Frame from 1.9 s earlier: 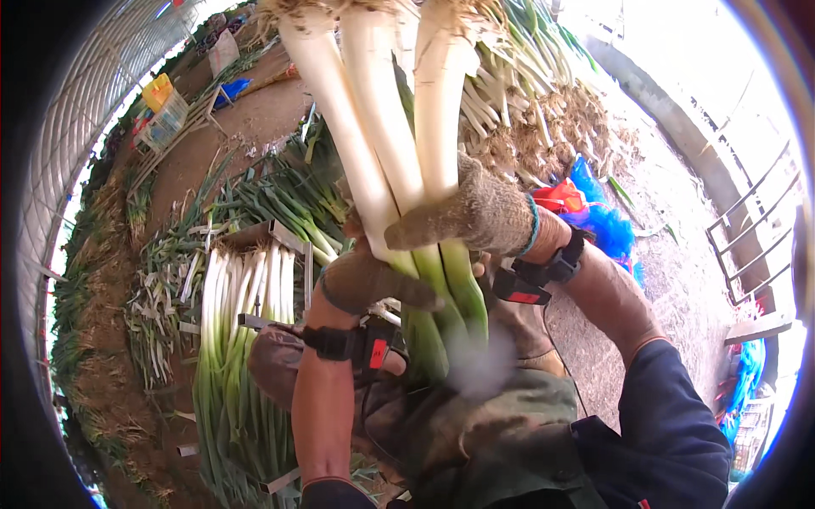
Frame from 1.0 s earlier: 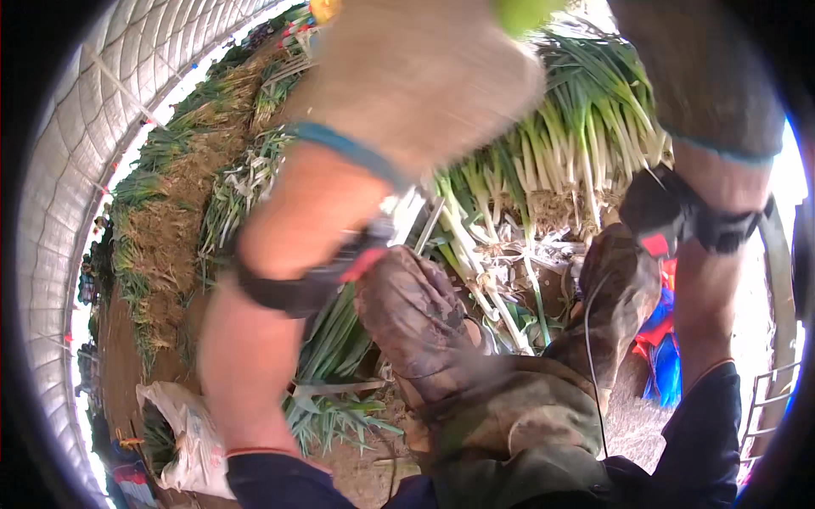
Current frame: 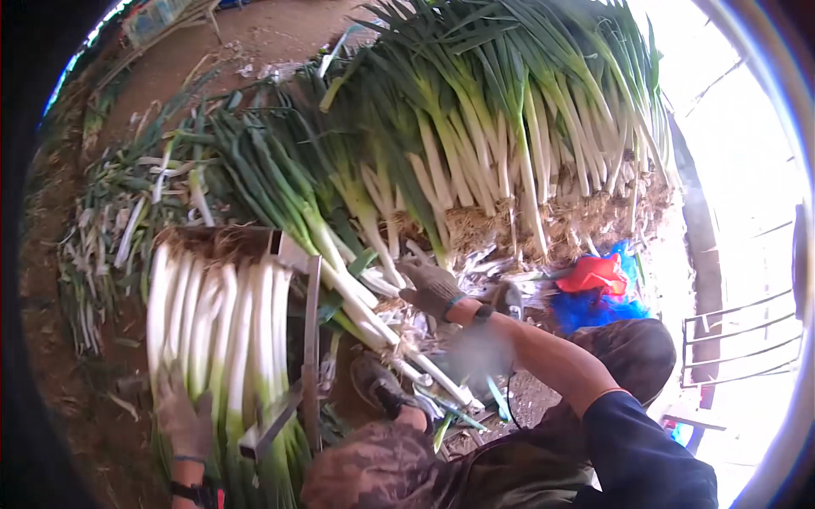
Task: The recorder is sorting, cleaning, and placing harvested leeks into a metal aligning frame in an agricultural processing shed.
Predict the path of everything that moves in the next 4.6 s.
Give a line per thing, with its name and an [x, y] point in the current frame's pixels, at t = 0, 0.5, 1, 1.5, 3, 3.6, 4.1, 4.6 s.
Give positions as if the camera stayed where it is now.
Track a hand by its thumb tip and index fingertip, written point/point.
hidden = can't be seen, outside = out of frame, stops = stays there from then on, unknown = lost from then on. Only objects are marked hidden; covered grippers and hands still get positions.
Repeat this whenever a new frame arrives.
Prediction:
bunch of leeks: hidden hidden hidden [463, 137] [551, 461] [730, 347] [722, 448] hidden
left hand: [205, 403]/[174, 363] [202, 409]/[174, 365] [211, 395]/[176, 362] [211, 397]/[178, 363] [539, 439]/[572, 413] [643, 397]/[643, 372] [636, 420]/[659, 425] unknown
right hand: [401, 291]/[398, 267] [456, 191]/[466, 173] [400, 273]/[402, 258] [465, 164]/[465, 137] [560, 484]/[545, 475] [744, 435]/[758, 336] unknown

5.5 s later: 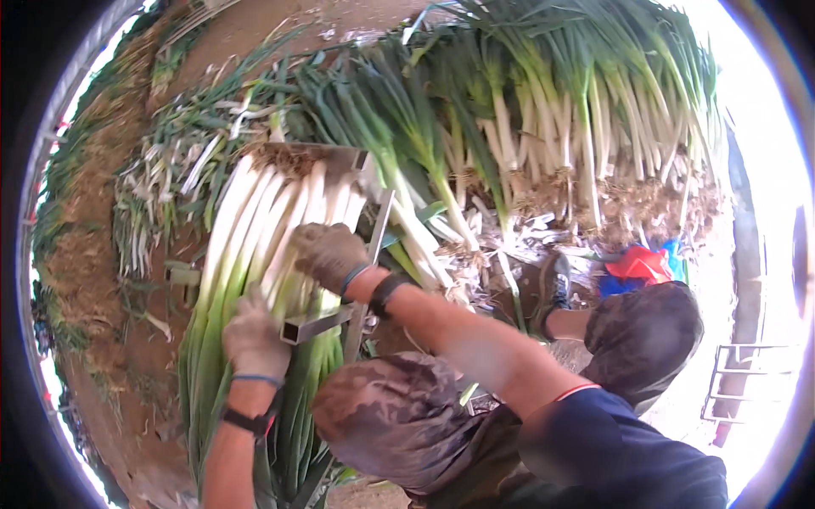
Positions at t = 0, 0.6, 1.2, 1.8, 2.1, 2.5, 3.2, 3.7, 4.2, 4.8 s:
single leek: [437, 185] [437, 185] [457, 131] [472, 150] [350, 172] [215, 341] [272, 283] [280, 262] stops
bunch of leeks: hidden [401, 173] [401, 173] [401, 173] [401, 173] [401, 173] [401, 173] [402, 198] [418, 162] [403, 177]
left hand: [282, 334]/[255, 289] [284, 348]/[279, 295] [283, 349]/[278, 294] [286, 358]/[280, 297] [276, 337]/[246, 279] [224, 454]/[180, 395] [245, 388]/[230, 343] [244, 364]/[229, 314] stops
right hand: [303, 265]/[296, 235] [473, 222]/[473, 215] [484, 191]/[490, 195] [487, 221]/[492, 221] [440, 231]/[441, 204] [306, 224]/[278, 222] [440, 196]/[437, 183] [428, 269]/[438, 253] [449, 238]/[457, 234] [442, 248]/[448, 230]

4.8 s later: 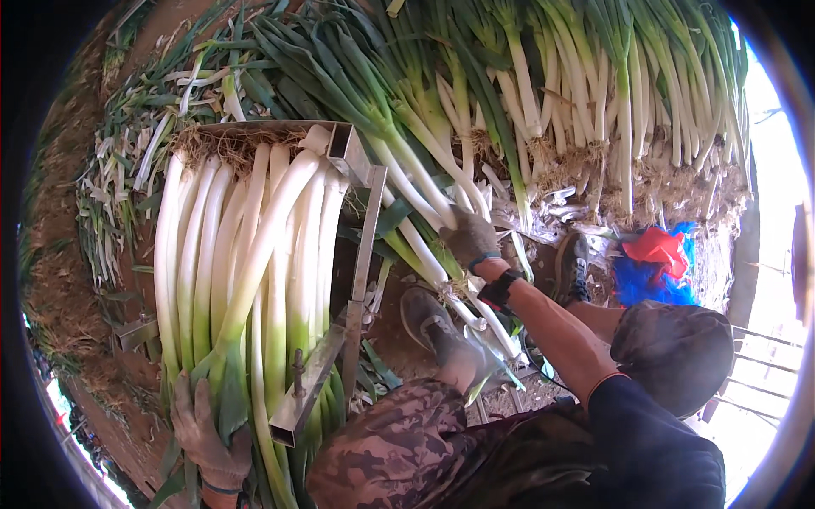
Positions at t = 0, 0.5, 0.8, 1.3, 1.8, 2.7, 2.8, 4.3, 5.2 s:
bunch of leeks: [388, 140] [397, 123] [389, 185] [438, 161] [681, 322] [704, 370] [706, 359] [722, 491] outside
left hand: [233, 426]/[197, 377] [231, 421]/[196, 374] [233, 423]/[197, 374] [237, 403]/[202, 358] [589, 414]/[655, 366] [690, 413]/[703, 399] [689, 411]/[699, 397] unknown
right hand: [442, 230]/[448, 206] [441, 213]/[450, 199] [425, 270]/[430, 251] [518, 226]/[517, 215] [741, 342]/[748, 333] unknown

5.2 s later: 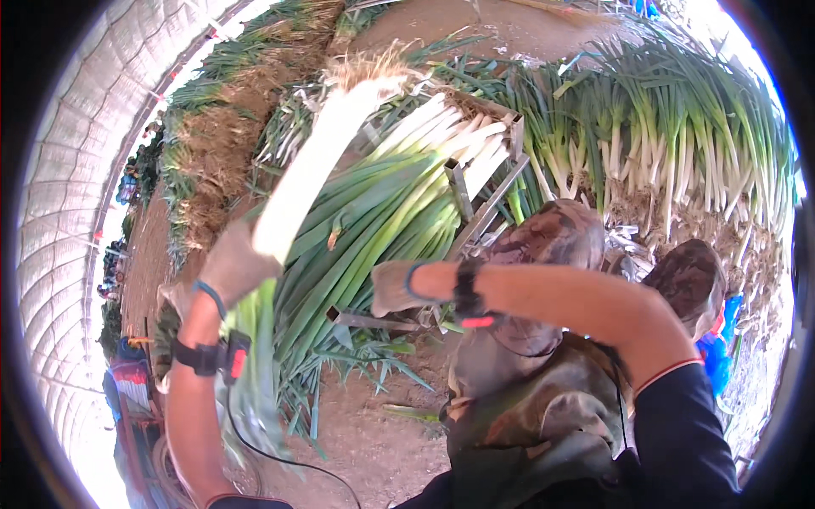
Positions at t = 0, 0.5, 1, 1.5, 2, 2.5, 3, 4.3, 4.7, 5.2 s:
bunch of leeks: [280, 223] [381, 202] [410, 191] [420, 179] [441, 167] [459, 159] [436, 187] [447, 192] [450, 184] [444, 187]
left hand: [274, 265]/[260, 241] [375, 229]/[366, 220] [402, 221]/[393, 210] [415, 200]/[405, 195] [454, 158]/[452, 153] [463, 159]/[459, 149] [399, 241]/[398, 187] [409, 327]/[419, 311] [302, 318]/[296, 322] [349, 223]/[344, 215]
right hand: [389, 315]/[388, 296] [372, 287]/[362, 276] [513, 146]/[511, 152] [465, 144]/[467, 138] [474, 147]/[468, 146] [501, 142]/[486, 118] [479, 157]/[472, 156] [480, 156]/[473, 153] [483, 151]/[477, 150] [478, 142]/[455, 136]

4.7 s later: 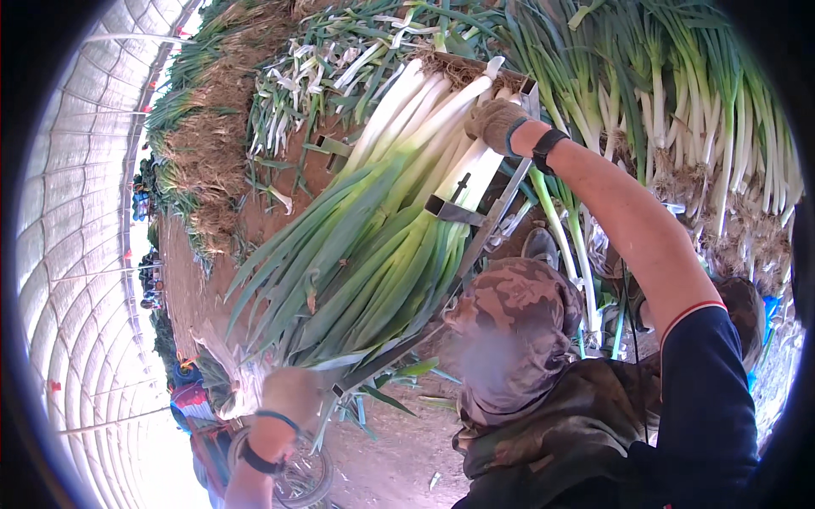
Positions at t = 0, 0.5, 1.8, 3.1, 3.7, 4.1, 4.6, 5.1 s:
single leek: [407, 146] [407, 146] [420, 168] [396, 177] [396, 177] [396, 177] [396, 177] hidden
bunch of leeks: hidden hidden [560, 103] [562, 119] [553, 106] [539, 106] [573, 150] [778, 196]
left hand: [315, 389]/[311, 390] [328, 303]/[322, 287] [346, 242]/[338, 218] [350, 254]/[337, 235] [342, 268]/[335, 255] [330, 287]/[324, 277] [352, 234]/[344, 208] [449, 187]/[437, 133]
right hand: [487, 132]/[478, 130] [477, 125]/[445, 120] [436, 158]/[430, 155] [577, 185]/[582, 178] [587, 159]/[592, 161] [566, 168]/[573, 164] [609, 207]/[611, 203] unknown

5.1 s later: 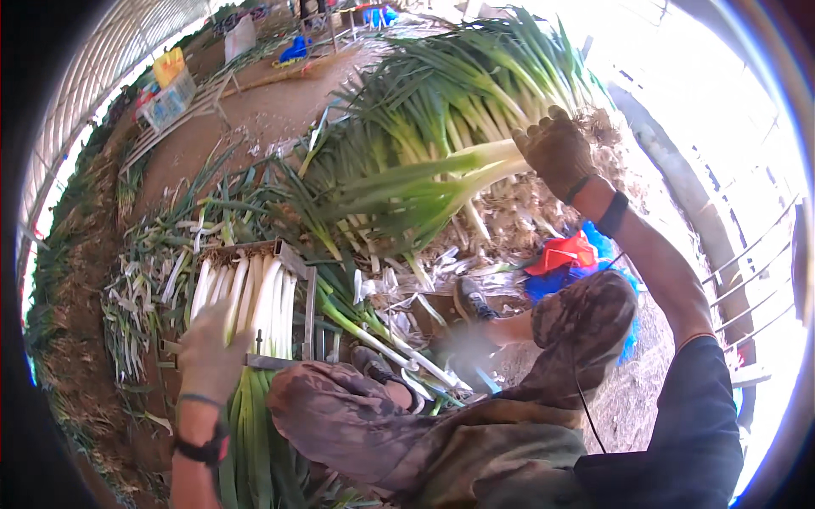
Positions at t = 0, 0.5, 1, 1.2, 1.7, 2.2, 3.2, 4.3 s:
bunch of leeks: [471, 168] [623, 319] [518, 270] [496, 290] [482, 308] [480, 313] [526, 328] hidden
left hand: [244, 334]/[225, 302] [568, 327]/[569, 240] [538, 285]/[528, 258] [514, 315]/[498, 292] [484, 338]/[473, 306] [467, 320]/[461, 292] [517, 302]/[512, 269] [132, 400]/[96, 335]
right hand: [532, 144]/[527, 136] [632, 240]/[619, 241] [570, 193]/[559, 146] [479, 247]/[465, 215] [466, 288]/[460, 252] [464, 300]/[459, 265] [527, 285]/[495, 210] [325, 89]/[310, 84]

